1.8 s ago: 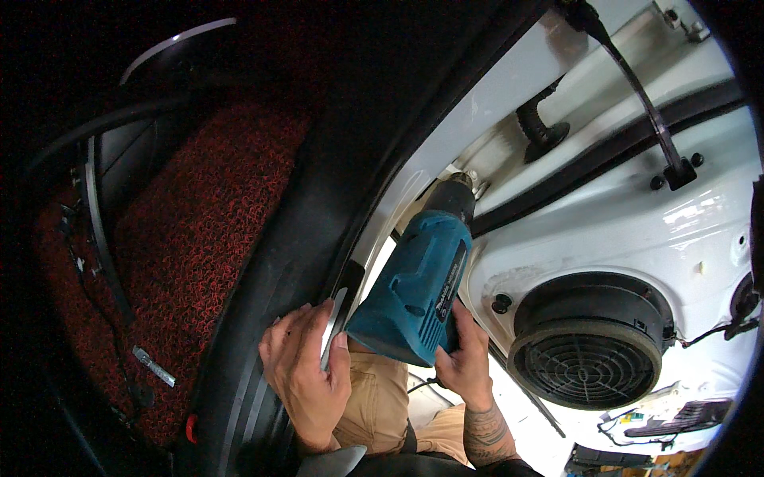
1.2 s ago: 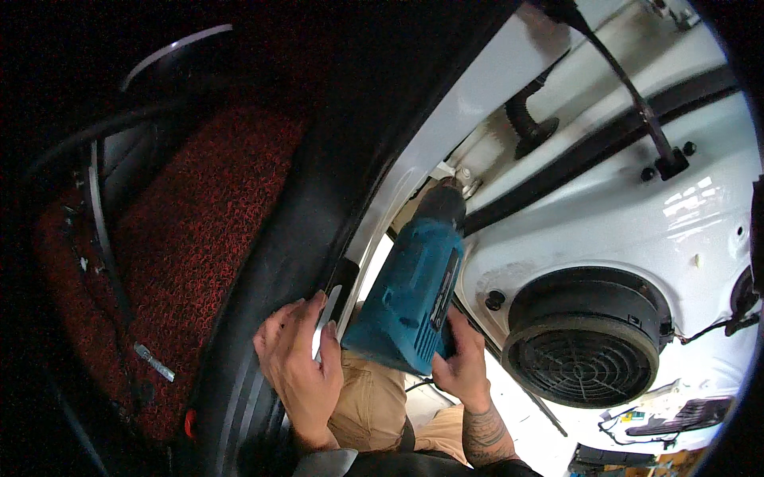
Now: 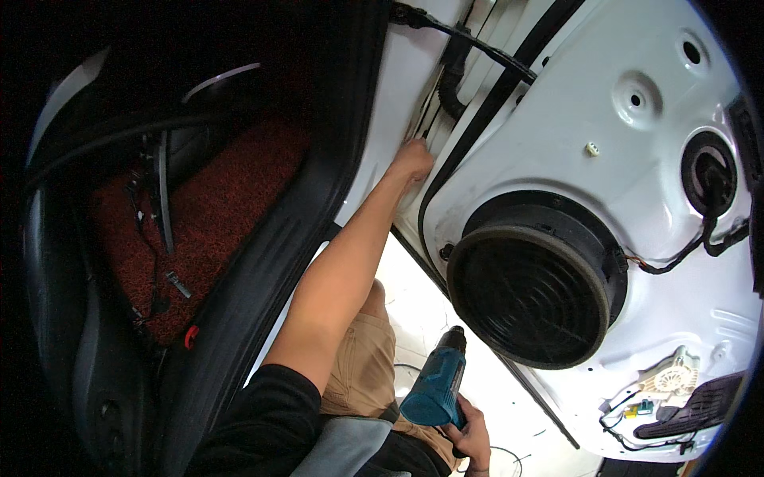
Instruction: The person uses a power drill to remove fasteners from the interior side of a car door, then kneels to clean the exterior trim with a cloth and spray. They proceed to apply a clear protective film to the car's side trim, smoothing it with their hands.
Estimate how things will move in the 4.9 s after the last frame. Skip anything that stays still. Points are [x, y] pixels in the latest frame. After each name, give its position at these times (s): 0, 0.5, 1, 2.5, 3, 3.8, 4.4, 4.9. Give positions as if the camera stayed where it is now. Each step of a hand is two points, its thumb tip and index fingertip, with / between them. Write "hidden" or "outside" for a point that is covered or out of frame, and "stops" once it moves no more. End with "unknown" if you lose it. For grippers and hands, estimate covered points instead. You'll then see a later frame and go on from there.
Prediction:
left hand: [425, 160]/[425, 148] [435, 142]/[439, 124] [444, 121]/[450, 113] [412, 183]/[417, 177] [409, 188]/[416, 177] [403, 195]/[412, 176] [399, 209]/[401, 185] [399, 207]/[401, 188]

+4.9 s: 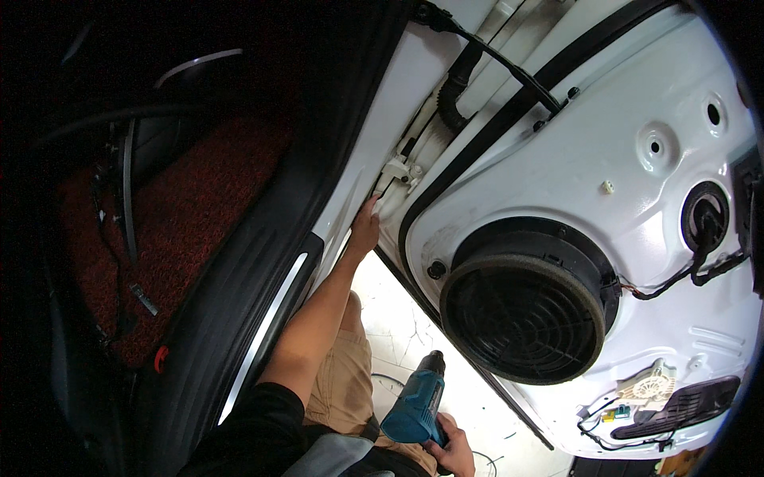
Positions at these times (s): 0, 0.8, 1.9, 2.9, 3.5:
teal corded heat gun: [418, 402] [412, 409] hidden outside [551, 476]
dark green car door with white inner panel: [633, 238] [633, 238] [633, 238] [655, 302] [655, 457]
left hand: [374, 214]/[377, 194] [360, 190]/[361, 171] [371, 384]/[367, 375] [614, 407]/[616, 397] outside
right hand: [424, 442]/[437, 415] [416, 456]/[435, 429] unknown

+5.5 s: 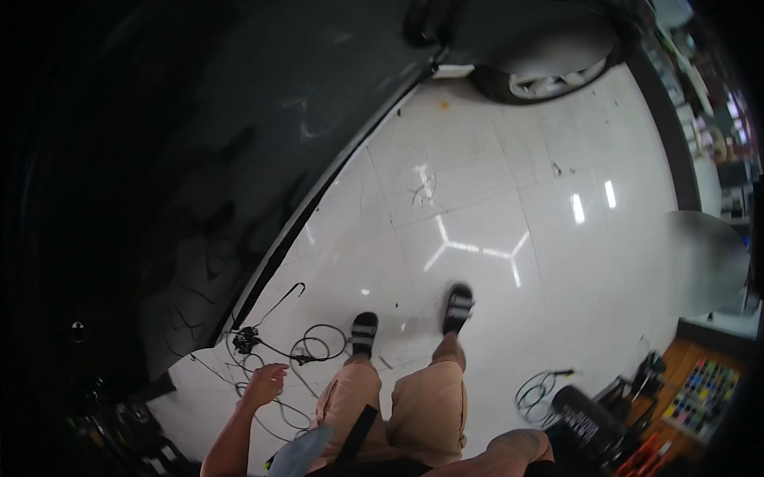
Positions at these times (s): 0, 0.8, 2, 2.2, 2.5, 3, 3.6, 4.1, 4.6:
slim silver utility knife: hidden [325, 248] [243, 310] [255, 322] [265, 340] [279, 331] [286, 336] [294, 329] [292, 333]
left hand: [278, 377]/[284, 364] [238, 317]/[237, 312] [280, 289]/[283, 284] [285, 321]/[279, 305] [290, 335]/[280, 319] [272, 333]/[273, 325] [286, 336]/[280, 329] [297, 335]/[302, 328] [296, 335]/[307, 333]
right hand: outside [335, 241]/[327, 244] [248, 312]/[248, 302] [266, 326]/[260, 317] [272, 338]/[275, 326] [289, 328]/[285, 324] [292, 319]/[293, 318] [277, 310]/[277, 317] [278, 325]/[279, 330]

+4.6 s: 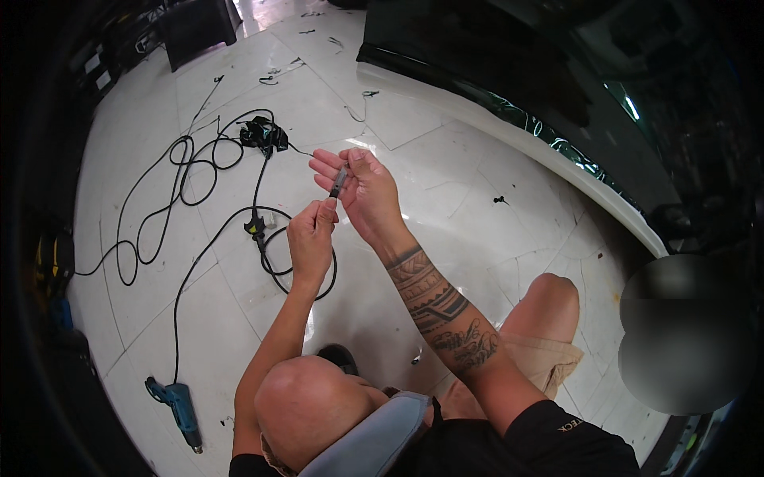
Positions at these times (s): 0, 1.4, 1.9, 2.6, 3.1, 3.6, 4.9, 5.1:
slim silver utility knife: [337, 187] [367, 179] [408, 178] [398, 158] [521, 168] [701, 317] hidden hidden
gray-blue microfiber cloth: [374, 438] [374, 438] [374, 438] [374, 438] [374, 438] hidden [496, 388] [538, 357]
left hand: [332, 198]/[333, 223] [364, 169]/[359, 163] [388, 170]/[401, 178] [346, 139]/[366, 149] [466, 157]/[472, 151] [688, 445]/[674, 450] outside outside
right hand: [360, 146]/[344, 154] [410, 204]/[392, 198] [441, 195]/[430, 194] [434, 204]/[434, 190] [573, 235]/[560, 213] [719, 305]/[715, 310] [563, 363]/[551, 356] [581, 329]/[572, 319]

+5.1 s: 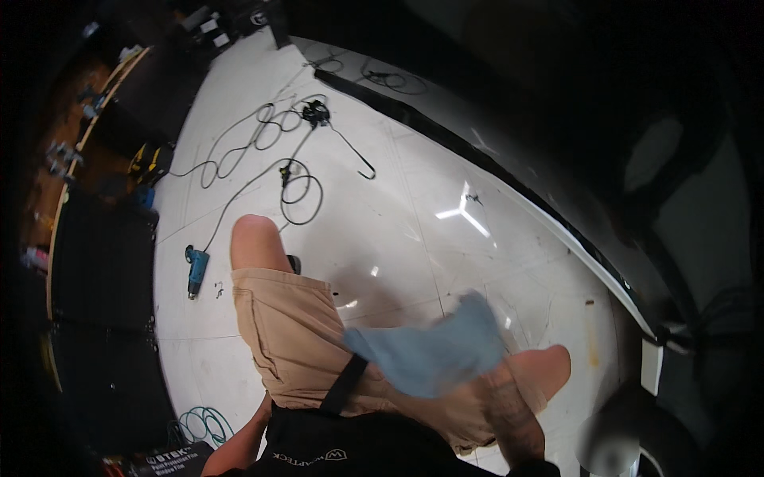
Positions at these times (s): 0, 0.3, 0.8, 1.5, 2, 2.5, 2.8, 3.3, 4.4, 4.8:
gray-blue microfiber cloth: [432, 351] [531, 358] [456, 331] [474, 327] [408, 290] [469, 213] [434, 209] [427, 202] [436, 229] [439, 223]
black rectangular squeegee: hidden hidden hidden [264, 400] [410, 236] [437, 246] [453, 265] [447, 210] hidden hidden
left hand: [282, 388]/[280, 392] [285, 389]/[284, 393] [278, 383]/[278, 387] [246, 395]/[243, 395] [396, 270]/[395, 220] [446, 190]/[460, 198] [417, 169]/[416, 177] [404, 148]/[411, 151] [436, 174]/[434, 177] [415, 160]/[404, 155]
right hand: [454, 333]/[453, 320] [509, 360]/[506, 347] [471, 336]/[467, 329] [484, 313]/[480, 301] [426, 230]/[403, 224] [432, 244]/[436, 246] [451, 270]/[445, 233] [448, 178]/[445, 187] [441, 204]/[451, 199] [456, 224]/[466, 227]

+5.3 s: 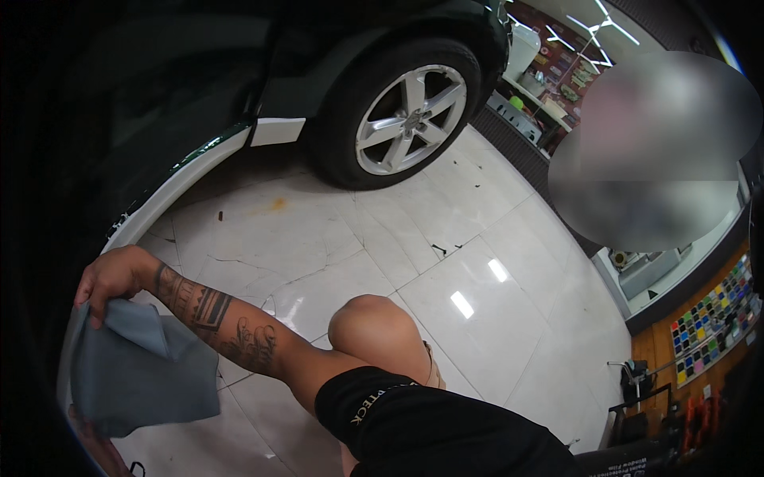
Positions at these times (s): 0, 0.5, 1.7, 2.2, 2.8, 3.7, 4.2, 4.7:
gray-blue microfiber cloth: [143, 370] [125, 360] [148, 406] [165, 372] [175, 357] [183, 356] [132, 353] [126, 351]
left hand: [82, 409]/[74, 396] [113, 358]/[103, 345] [121, 386]/[117, 394] [93, 328]/[94, 325] [78, 323]/[78, 310] [68, 301]/[72, 301] [61, 325]/[65, 325] [64, 302]/[67, 306]
right hand: [95, 327]/[91, 324] [109, 309]/[103, 291] [220, 373]/[226, 368] [123, 329]/[121, 331] [138, 334]/[134, 334] [148, 336]/[146, 341] [119, 337]/[114, 331] [84, 299]/[78, 297]

